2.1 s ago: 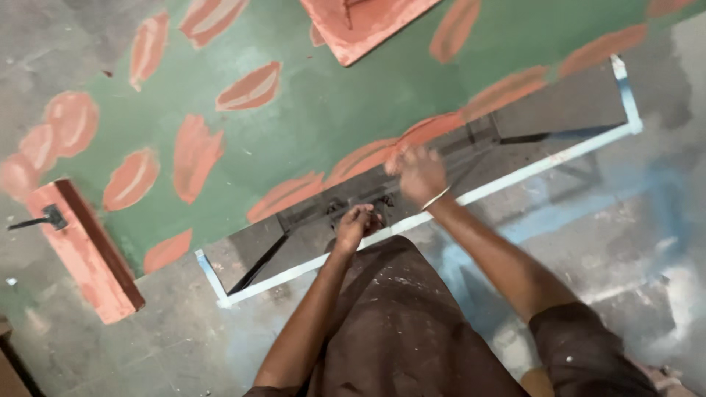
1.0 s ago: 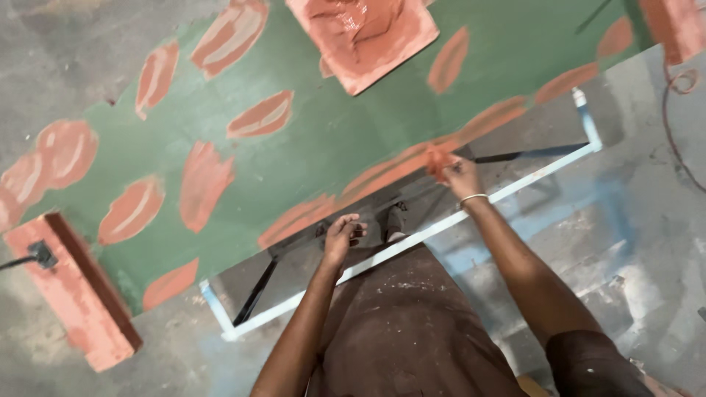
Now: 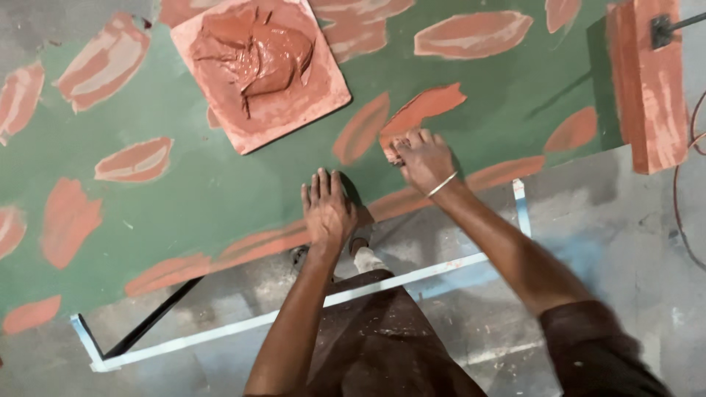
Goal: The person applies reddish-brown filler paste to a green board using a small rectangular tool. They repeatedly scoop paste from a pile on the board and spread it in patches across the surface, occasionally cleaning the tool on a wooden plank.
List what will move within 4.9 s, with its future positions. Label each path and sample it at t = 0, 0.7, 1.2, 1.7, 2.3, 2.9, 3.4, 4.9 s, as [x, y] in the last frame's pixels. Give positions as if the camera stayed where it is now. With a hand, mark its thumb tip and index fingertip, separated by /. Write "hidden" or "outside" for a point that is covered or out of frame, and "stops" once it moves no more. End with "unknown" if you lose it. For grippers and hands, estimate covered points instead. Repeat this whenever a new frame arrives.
square mixing board with reddish-brown filler: [260, 68] [260, 68] [260, 68] [260, 68] [260, 68] [260, 68] [260, 68] [282, 81]
small rectangular putty scraper: [394, 149] [364, 154] [241, 184] [272, 170] [199, 186] [235, 152] [225, 167] [396, 77]
left hand: [347, 201]/[333, 170] [327, 199]/[313, 174] [210, 246]/[185, 224] [169, 248]/[147, 220] [153, 240]/[130, 208] [164, 235]/[130, 206] [155, 235]/[121, 202] [286, 114]/[299, 109]
right hand: [414, 157]/[406, 143] [376, 164]/[368, 147] [259, 201]/[235, 181] [276, 182]/[270, 164] [217, 199]/[205, 183] [234, 158]/[241, 150] [231, 178]/[236, 169] [395, 68]/[397, 68]

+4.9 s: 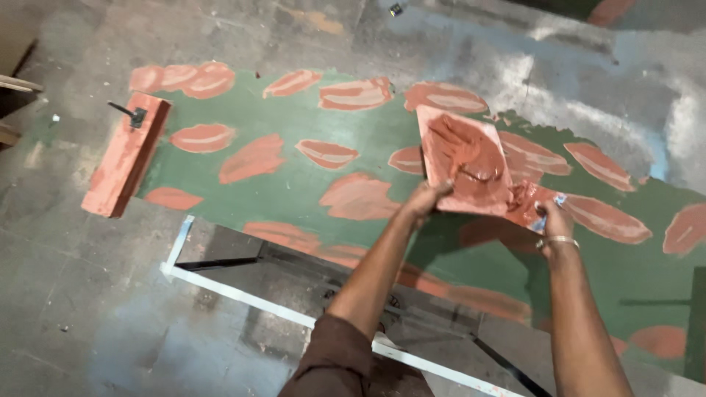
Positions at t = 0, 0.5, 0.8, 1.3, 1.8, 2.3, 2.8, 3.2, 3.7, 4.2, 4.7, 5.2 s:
square mixing board with reddish-brown filler: [466, 161] [449, 252] [456, 292] [479, 292] [452, 237] [440, 207] [435, 204] [430, 211] stops
small rectangular putty scraper: [534, 206] [433, 309] [468, 344] [462, 354] [493, 272] [423, 237] [457, 236] [495, 257] outside outside outside outside
left hand: [451, 181]/[452, 185] [418, 275]/[421, 268] [419, 311]/[425, 313] [439, 324]/[452, 321] [415, 256]/[421, 251] [402, 220]/[408, 219] [395, 203]/[383, 210] [426, 213]/[403, 199] outside outside outside outside
right hand: [538, 199]/[537, 201] [428, 330]/[428, 313] [470, 359]/[473, 347] [475, 362]/[469, 339] [485, 276]/[499, 286] [431, 247]/[427, 232] [455, 235]/[454, 241] [504, 252]/[503, 245] outside outside outside outside

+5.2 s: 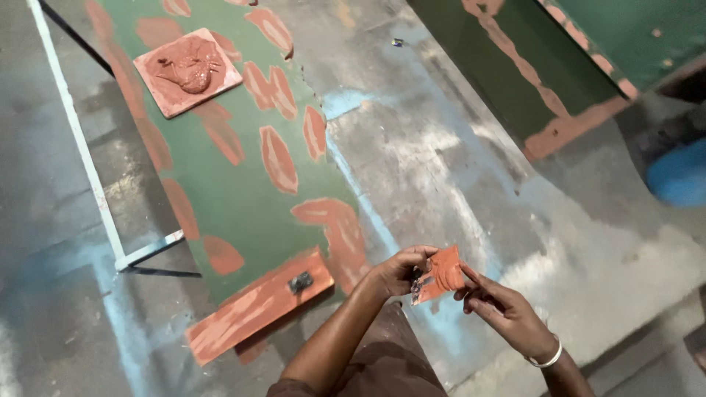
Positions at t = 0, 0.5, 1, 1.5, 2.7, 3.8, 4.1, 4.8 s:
small rectangular putty scraper: [439, 275] [411, 172] [363, 117] [354, 119] [350, 48] [324, 25] stops
left hand: [425, 265]/[452, 258] [396, 169]/[405, 159] [354, 123]/[353, 113] [351, 124]/[344, 121] [341, 50]/[342, 42] [319, 30]/[315, 30] stops
right hand: [472, 306]/[462, 266] [451, 151]/[427, 140] [364, 84]/[345, 83] [337, 90]/[320, 98] outside/[336, 4] [297, 13]/[276, 8] [287, 8]/[266, 2] [299, 13]/[280, 12]

